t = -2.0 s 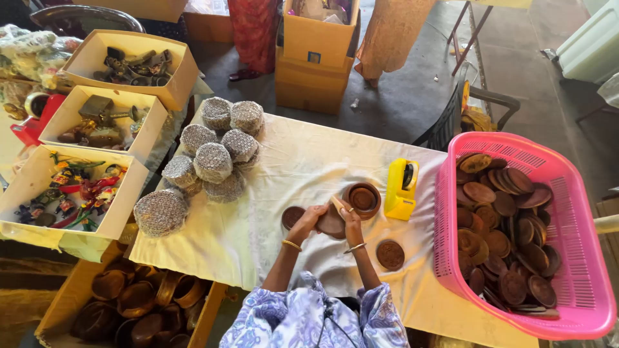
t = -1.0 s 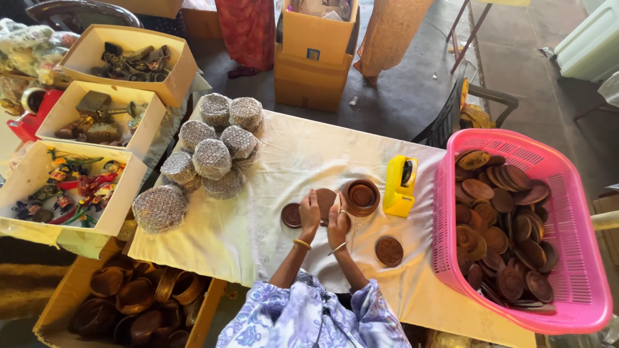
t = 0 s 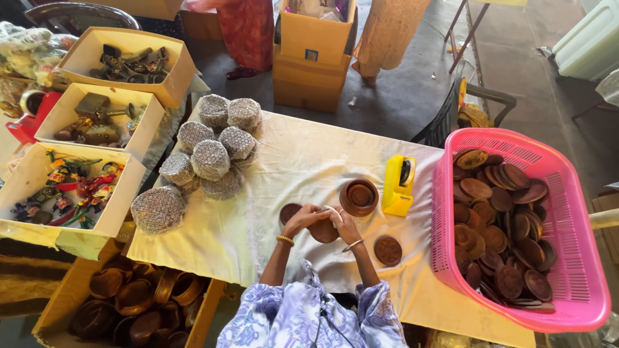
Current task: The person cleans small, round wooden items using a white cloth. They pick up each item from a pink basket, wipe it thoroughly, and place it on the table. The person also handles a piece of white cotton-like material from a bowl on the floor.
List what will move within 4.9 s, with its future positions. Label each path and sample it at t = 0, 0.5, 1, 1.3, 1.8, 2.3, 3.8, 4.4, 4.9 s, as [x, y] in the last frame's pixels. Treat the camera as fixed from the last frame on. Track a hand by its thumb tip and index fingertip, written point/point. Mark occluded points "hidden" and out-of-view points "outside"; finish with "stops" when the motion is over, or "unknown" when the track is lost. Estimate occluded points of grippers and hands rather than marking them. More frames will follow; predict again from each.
small white cloth: [332, 212] [337, 203] [340, 201] [336, 204] [336, 201] [329, 207] [319, 212] [324, 208] [329, 211]
round wooden coaster: [323, 228] [325, 201] [327, 213] [324, 213] [324, 207] [321, 219] [313, 217] [317, 214] [318, 218]
left hand: [329, 212]/[327, 219] [316, 193]/[323, 194] [322, 198]/[329, 202] [319, 201]/[327, 202] [314, 197]/[323, 198] [319, 203]/[327, 208] [308, 196]/[320, 204] [312, 199]/[323, 202] [315, 202]/[324, 206]
right hand: [331, 214]/[328, 208] [335, 207]/[343, 191] [342, 202]/[339, 194] [335, 210]/[339, 196] [339, 205]/[340, 195] [332, 206]/[329, 196] [318, 217]/[319, 210] [315, 224]/[326, 196] [329, 222]/[331, 203]

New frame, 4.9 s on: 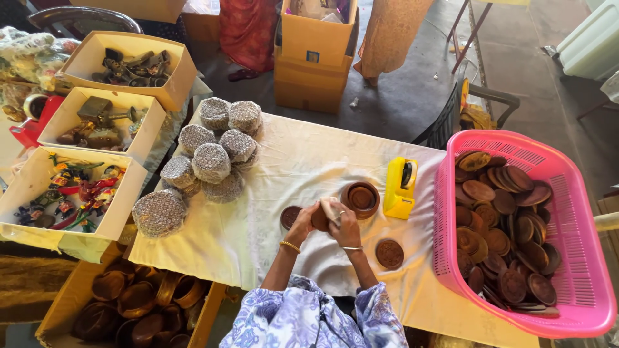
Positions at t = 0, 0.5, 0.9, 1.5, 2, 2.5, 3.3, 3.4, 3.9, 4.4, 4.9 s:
small white cloth: [331, 210] [327, 211] [322, 216] [349, 204] [337, 204] [322, 219] [328, 210] [336, 207] [327, 212] [318, 217] [326, 218]
left hand: [317, 201]/[326, 205] [317, 199]/[326, 209] [315, 199]/[325, 211] [317, 200]/[330, 205] [313, 197]/[335, 204] [308, 196]/[327, 207] [313, 199]/[328, 215] [312, 199]/[331, 207] [320, 202]/[321, 229] [301, 198]/[329, 205] [321, 204]/[319, 228]
right hand: [330, 221]/[332, 202] [326, 222]/[322, 201] [318, 221]/[323, 211] [350, 209]/[358, 191] [336, 212]/[339, 195] [317, 222]/[323, 211] [314, 219]/[319, 208] [321, 214]/[330, 204] [317, 220]/[324, 202] [321, 215]/[326, 199] [316, 220]/[321, 205]

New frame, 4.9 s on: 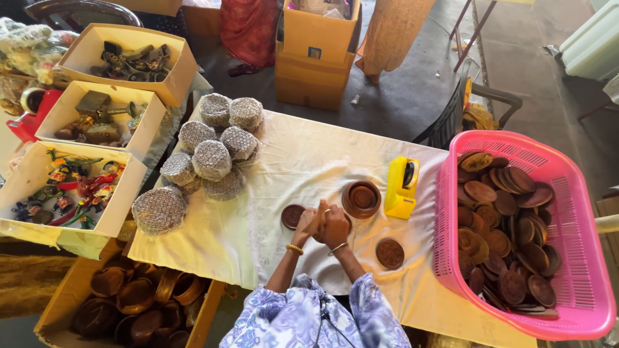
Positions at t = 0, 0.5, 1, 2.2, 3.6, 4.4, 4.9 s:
small white cloth: [329, 214] [338, 214] [329, 217] [335, 205] [332, 210] [355, 231] [344, 261]
round wooden coaster: [322, 207] [326, 203] [320, 220] [324, 209] [319, 206] [331, 223] [361, 208]
left hand: [323, 200]/[322, 224] [311, 195]/[323, 198] [317, 197]/[323, 211] [313, 195]/[324, 198] [297, 195]/[318, 197] [331, 210]/[328, 212] [358, 220]/[360, 213]
right hand: [319, 216]/[324, 201] [331, 209]/[345, 199] [332, 204]/[324, 198] [335, 206]/[338, 202] [329, 211]/[329, 199] [351, 229]/[350, 223] [350, 256]/[344, 246]

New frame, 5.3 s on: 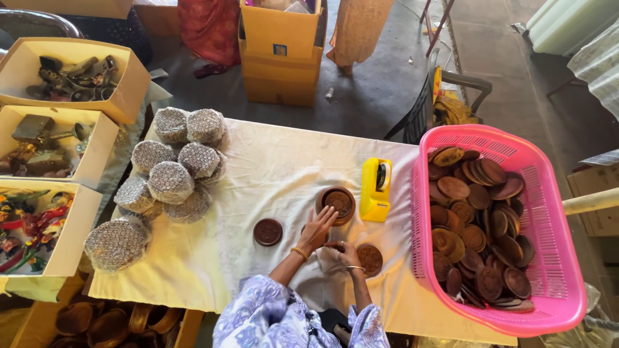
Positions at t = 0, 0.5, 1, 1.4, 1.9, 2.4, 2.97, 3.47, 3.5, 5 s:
small white cloth: [328, 257] [373, 245] [343, 236] [322, 209] [290, 229] [268, 230] [280, 218] [290, 223] [288, 224] [308, 207]
round wooden coaster: [368, 260] [365, 251] [336, 254] [285, 235] [263, 242] [241, 228] [233, 230] [269, 218] [269, 217] [287, 215]
left hand: [327, 227]/[336, 211] [303, 243]/[299, 225] [310, 230]/[308, 221] [284, 212]/[302, 204] [274, 218]/[297, 214] [265, 212]/[287, 211] [260, 205]/[290, 210] [273, 203]/[299, 202] [273, 202]/[298, 200] [291, 201]/[310, 200]
right hand: [338, 255]/[326, 243] [384, 242]/[382, 237] [330, 239]/[347, 223] [332, 208]/[328, 199] [286, 229]/[290, 222] [264, 236]/[263, 219] [282, 227]/[278, 212] [293, 230]/[291, 216] [291, 232]/[287, 217] [305, 213]/[303, 203]

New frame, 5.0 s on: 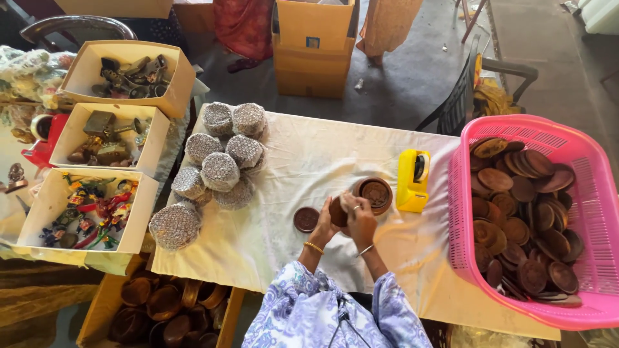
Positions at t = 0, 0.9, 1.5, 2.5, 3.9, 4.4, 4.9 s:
small white cloth: [348, 202] [335, 216] [345, 215] [350, 211] [344, 219] [355, 207] [350, 213]
round wooden coaster: [339, 211] [327, 207] [337, 205] [344, 208] [338, 216] [345, 210] [348, 206]
left hand: [329, 196]/[347, 195] [311, 191]/[335, 193] [330, 193]/[347, 193] [340, 195]/[355, 195] stops
right hand: [346, 208]/[344, 198] [329, 219]/[331, 211] [341, 215]/[343, 204] [349, 206]/[353, 202] [339, 216]/[343, 208] [346, 211]/[352, 202] [350, 214]/[357, 202]

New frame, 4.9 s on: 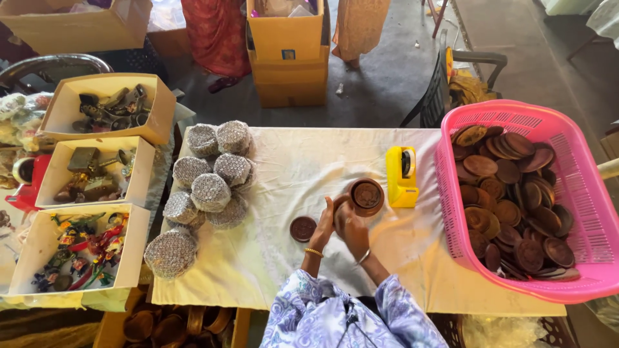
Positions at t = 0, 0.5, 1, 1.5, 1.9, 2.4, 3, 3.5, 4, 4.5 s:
round wooden coaster: [339, 208] [343, 213] [341, 220] [338, 208] [332, 211] [333, 216] [337, 222] [340, 205] [337, 225] [338, 208]
left hand: [327, 198]/[348, 200] [330, 201]/[349, 204] [333, 204]/[350, 208] [325, 197]/[343, 200] [332, 208]/[329, 202] [337, 217]/[336, 212] [337, 218]/[337, 216] [341, 204]/[338, 199] [344, 227]/[344, 225] [335, 204]/[336, 205]
right hand: [344, 216]/[348, 203] [339, 222]/[341, 209] [350, 215]/[356, 204] [331, 222]/[348, 202] [355, 208]/[360, 198] [337, 214]/[336, 199] [338, 211]/[336, 202] [360, 209]/[357, 203] [353, 211]/[350, 212] [349, 217]/[355, 197]

